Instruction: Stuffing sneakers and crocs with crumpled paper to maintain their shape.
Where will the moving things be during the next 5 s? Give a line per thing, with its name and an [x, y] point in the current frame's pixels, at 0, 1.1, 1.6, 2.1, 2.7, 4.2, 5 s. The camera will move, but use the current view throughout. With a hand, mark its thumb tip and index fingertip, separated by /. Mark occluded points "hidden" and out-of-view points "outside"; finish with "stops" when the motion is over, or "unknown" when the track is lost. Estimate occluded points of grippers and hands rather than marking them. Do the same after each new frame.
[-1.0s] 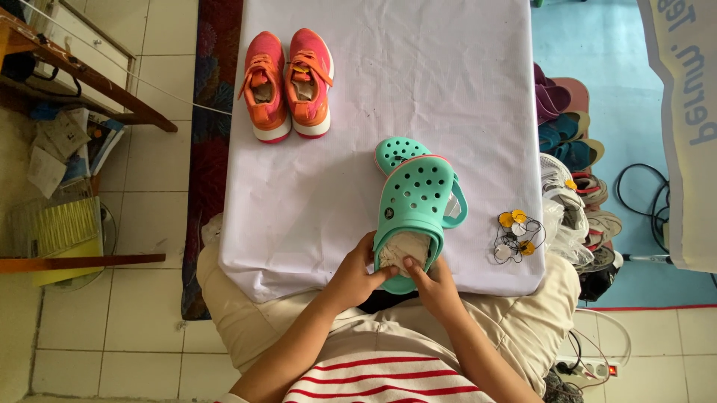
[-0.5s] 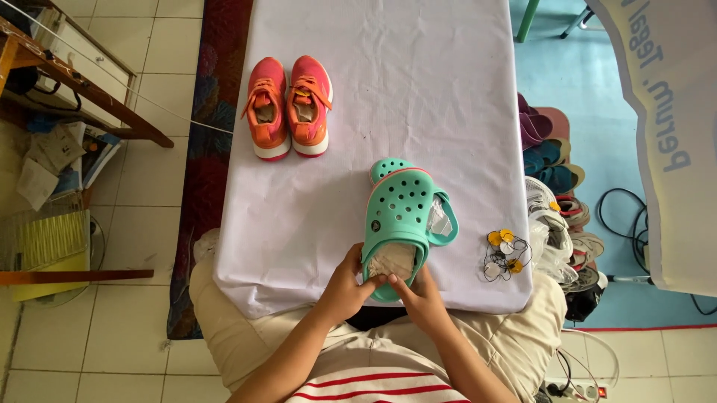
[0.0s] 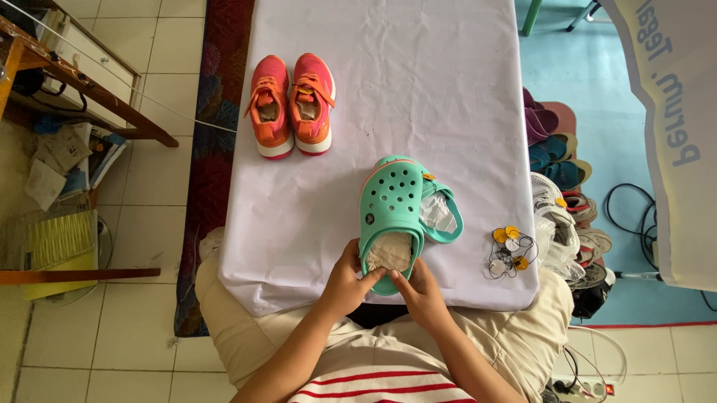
mint green croc stuffed with beige paper: [391, 224] [378, 238] [375, 244] [371, 245] [407, 225] [357, 216] [360, 215]
mint green croc with yellow tag and white paper: [431, 201] [431, 201] [431, 201] [431, 201] [431, 201] [418, 196] [400, 208]
left hand: [382, 272]/[375, 245] [386, 259]/[350, 222] [364, 269]/[348, 221] [362, 258]/[354, 231] [387, 257]/[380, 267] [358, 259]/[339, 242] [356, 256]/[337, 224]
right hand: [393, 276]/[392, 258] [387, 279]/[394, 253] [379, 289]/[386, 258] [376, 291]/[381, 261] [406, 263]/[407, 249] [448, 246]/[453, 222] [413, 262]/[418, 257]

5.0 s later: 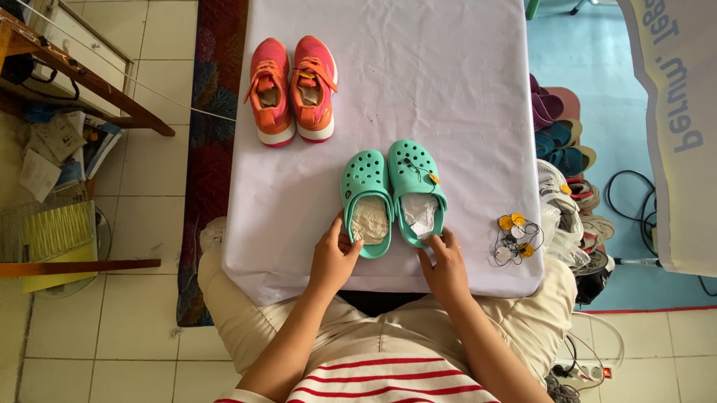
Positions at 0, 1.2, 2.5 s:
mint green croc stuffed with beige paper: [366, 203] [369, 200] [363, 89]
mint green croc with yellow tag and white paper: [416, 190] [420, 198] [410, 83]
right hand: [419, 249]/[424, 245] [379, 231]/[382, 209] [382, 103]/[377, 87]

